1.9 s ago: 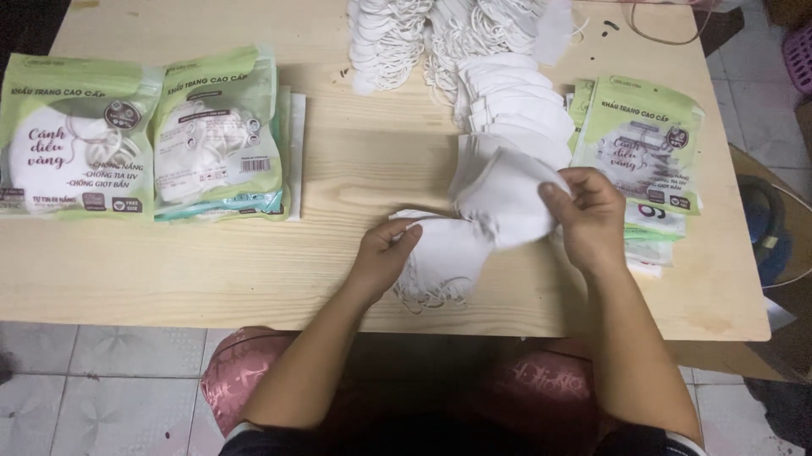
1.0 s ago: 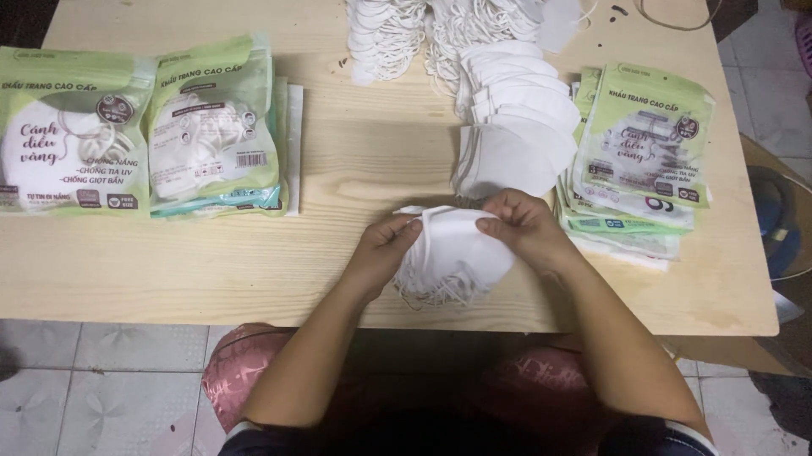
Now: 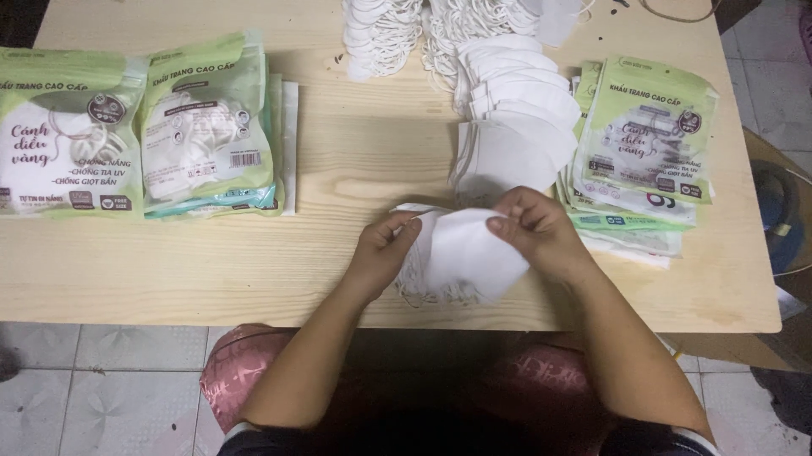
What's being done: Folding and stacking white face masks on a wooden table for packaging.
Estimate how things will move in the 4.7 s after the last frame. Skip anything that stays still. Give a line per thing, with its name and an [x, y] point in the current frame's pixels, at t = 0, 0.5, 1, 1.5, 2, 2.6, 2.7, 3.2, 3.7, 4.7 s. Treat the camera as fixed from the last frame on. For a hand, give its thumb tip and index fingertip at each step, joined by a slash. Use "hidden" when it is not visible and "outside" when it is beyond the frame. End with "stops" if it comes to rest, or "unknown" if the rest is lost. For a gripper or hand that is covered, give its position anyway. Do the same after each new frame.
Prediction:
white face mask: [476, 252] [449, 255] [450, 253] [450, 250] hidden hidden hidden hidden hidden hidden
white face mask: [509, 157] [509, 157] [507, 160] [520, 177] [453, 248] [453, 248] [454, 248] [452, 244] [443, 243] hidden
white face mask: hidden hidden hidden hidden [513, 158] [513, 158] [513, 158] [513, 158] [507, 161] [454, 243]
left hand: [414, 222]/[425, 219] [411, 229]/[426, 227] [418, 217]/[427, 212] [417, 214]/[426, 211] [408, 211]/[419, 206] [402, 218]/[423, 213] [402, 219]/[426, 212] [405, 219]/[424, 207] [395, 209]/[409, 199] [396, 208]/[417, 202]
right hand: [496, 226]/[496, 218] [463, 227]/[464, 220] [512, 171]/[531, 144] [549, 164]/[553, 160] [466, 217]/[465, 213] [465, 217]/[466, 209] [467, 216]/[467, 209] [485, 196]/[484, 196] [513, 178]/[534, 142] [471, 216]/[474, 213]

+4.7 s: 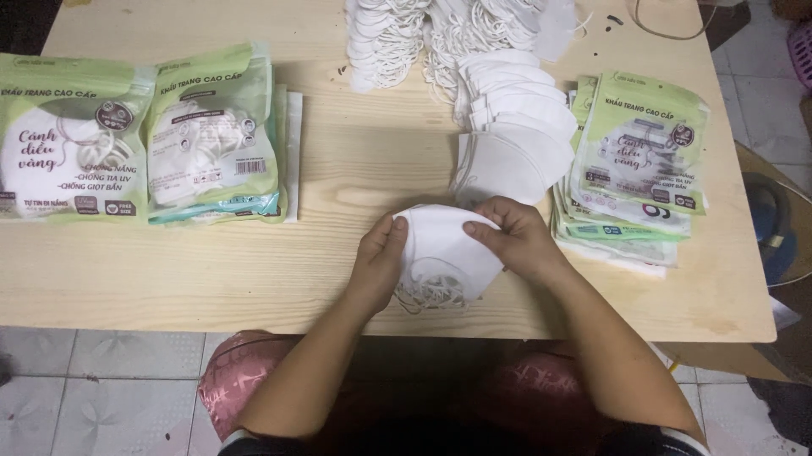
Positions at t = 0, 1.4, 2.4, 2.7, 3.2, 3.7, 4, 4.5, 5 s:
white face mask: [509, 168] [505, 172] [453, 248] [450, 251] [449, 254] [450, 254] [448, 254] hidden hidden
white face mask: hidden hidden [511, 168] [511, 168] [511, 168] [506, 171] [513, 176] [472, 253] [457, 258]
left hand: [397, 216]/[418, 210] [396, 217]/[415, 213] [398, 219]/[420, 217] [397, 219]/[418, 216] [403, 224]/[420, 218] [406, 223]/[423, 219] [407, 225]/[422, 218] [404, 223]/[421, 217] [416, 229]/[429, 221]
right hand: [470, 224]/[474, 221] [513, 186]/[521, 173] [465, 237]/[460, 204] [463, 241]/[458, 210] [509, 189]/[525, 160] [515, 183]/[527, 156] [539, 171]/[545, 165] [485, 228]/[488, 214] [467, 232]/[469, 219]

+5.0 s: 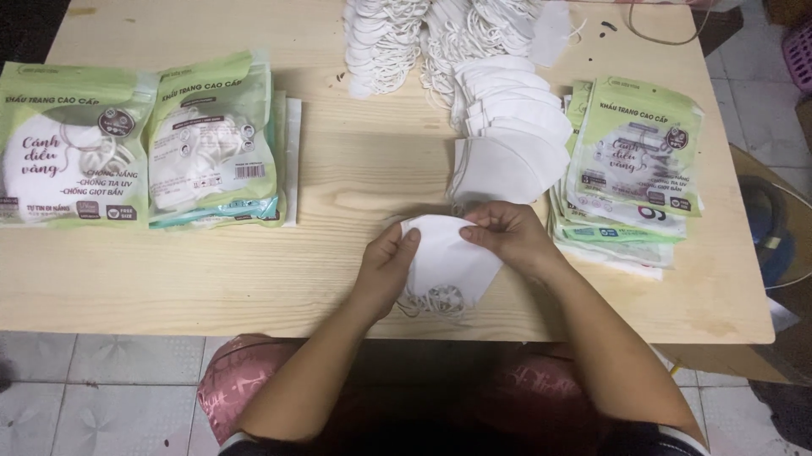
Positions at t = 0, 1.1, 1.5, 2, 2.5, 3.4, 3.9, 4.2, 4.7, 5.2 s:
white face mask: [505, 170] [505, 170] [500, 178] [503, 177] [471, 238] [452, 258] [454, 260] [455, 261] hidden hidden
white face mask: hidden hidden hidden hidden [505, 170] [505, 170] [500, 178] [505, 177] [471, 255] [459, 265]
left hand: [414, 232]/[426, 224] [421, 240]/[407, 198] [420, 246]/[434, 227] [420, 244]/[436, 231] [414, 224]/[431, 225] [413, 233]/[423, 225] [419, 230]/[423, 219] [421, 236]/[427, 226] [416, 235]/[424, 211] [412, 229]/[429, 233]
right hand: [464, 235]/[466, 222] [513, 188]/[524, 163] [512, 187]/[521, 167] [512, 182]/[518, 170] [483, 214]/[486, 202] [492, 192]/[511, 158] [509, 181]/[510, 172] [526, 172]/[522, 166] [492, 224]/[492, 217] [467, 226]/[466, 218]

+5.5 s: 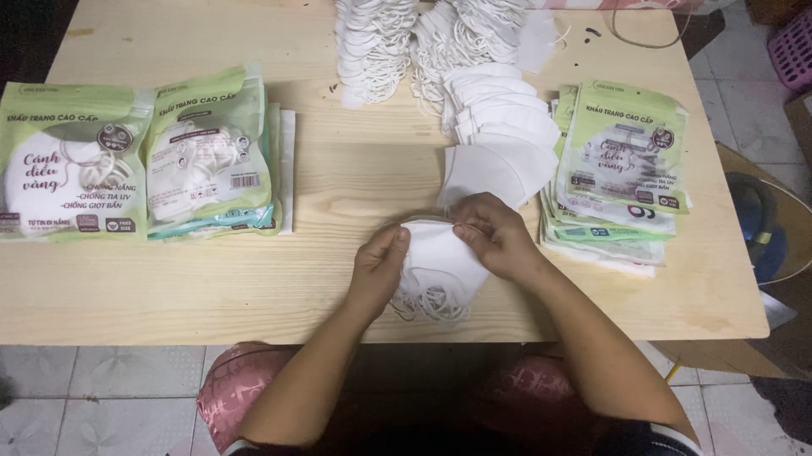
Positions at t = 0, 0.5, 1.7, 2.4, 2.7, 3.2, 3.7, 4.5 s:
stack of white face masks: [439, 267] [438, 266] [423, 245] [425, 254] [427, 256] [433, 260] [433, 257] [421, 253]
white face mask: hidden hidden hidden [501, 200] [450, 254] [439, 261] [435, 255] hidden
white face mask: hidden hidden hidden hidden [495, 182] [495, 182] [491, 190] [475, 244]
left hand: [402, 226]/[419, 222] [399, 233]/[411, 226] [372, 240]/[384, 230] [388, 226]/[405, 223] [394, 231]/[408, 223] [406, 236]/[416, 223] [400, 232]/[409, 221] [393, 230]/[404, 223]
right hand: [456, 225]/[455, 221] [461, 228]/[461, 221] [441, 237]/[454, 194] [514, 194]/[515, 187] [449, 229]/[452, 234] [439, 236]/[443, 244] [499, 201]/[512, 170] [485, 216]/[491, 206]

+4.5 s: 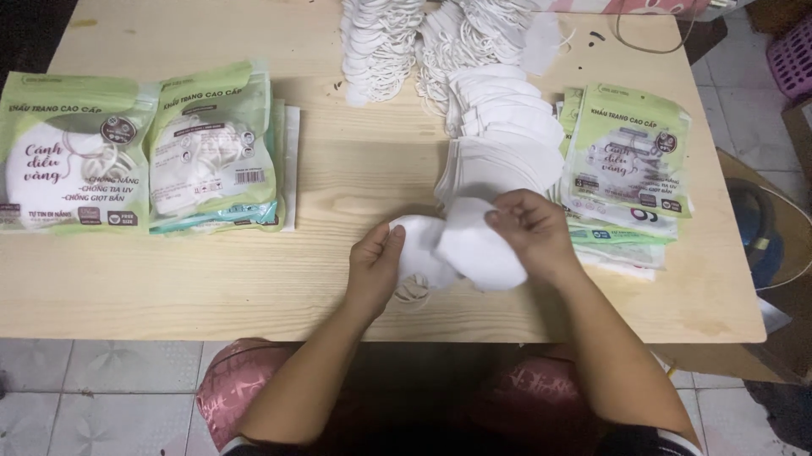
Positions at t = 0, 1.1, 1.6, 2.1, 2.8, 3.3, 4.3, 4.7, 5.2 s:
stack of white face masks: [424, 252] [440, 262] [439, 263] [433, 257] [437, 261] [435, 254] [437, 261] [434, 257] [431, 256]
white face mask: [480, 244] [442, 259] [442, 260] [435, 254] hidden hidden hidden hidden hidden
white face mask: hidden [490, 192] [490, 193] [503, 203] [451, 259] [442, 250] hidden hidden hidden
left hand: [397, 229]/[408, 223] [408, 234]/[417, 224] [407, 237]/[417, 225] [400, 232]/[409, 221] [399, 228]/[415, 222] [396, 230]/[410, 220] [413, 235]/[420, 225] [403, 233]/[412, 225] [403, 231]/[410, 222]
right hand: [490, 217]/[496, 207] [503, 196]/[516, 178] [504, 203]/[513, 175] [523, 196]/[532, 184] [461, 235]/[461, 220] [465, 223]/[469, 211] [452, 232]/[454, 229] [502, 201]/[515, 177] [510, 190]/[519, 175]

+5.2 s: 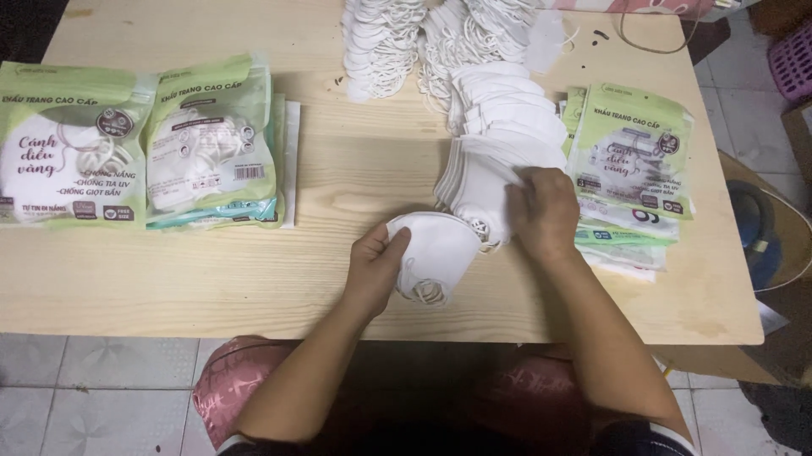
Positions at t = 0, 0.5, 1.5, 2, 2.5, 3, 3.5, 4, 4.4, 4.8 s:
white face mask: [492, 193] [488, 193] [455, 259] [442, 259] [440, 258] hidden hidden hidden hidden hidden
white face mask: hidden hidden [499, 180] [491, 189] [493, 203] [449, 254] [442, 257] [444, 258] [442, 258] hidden
white face mask: hidden hidden hidden hidden hidden [501, 182] [501, 182] [493, 191] [499, 190] [452, 256]
right hand: [513, 189]/[522, 174] [502, 198]/[510, 176] [463, 238]/[466, 223] [498, 198]/[515, 178] [501, 198]/[507, 185] [459, 243]/[451, 211] [464, 229]/[458, 205] [509, 202]/[520, 174] [525, 200]/[535, 184] [464, 249]/[457, 219]

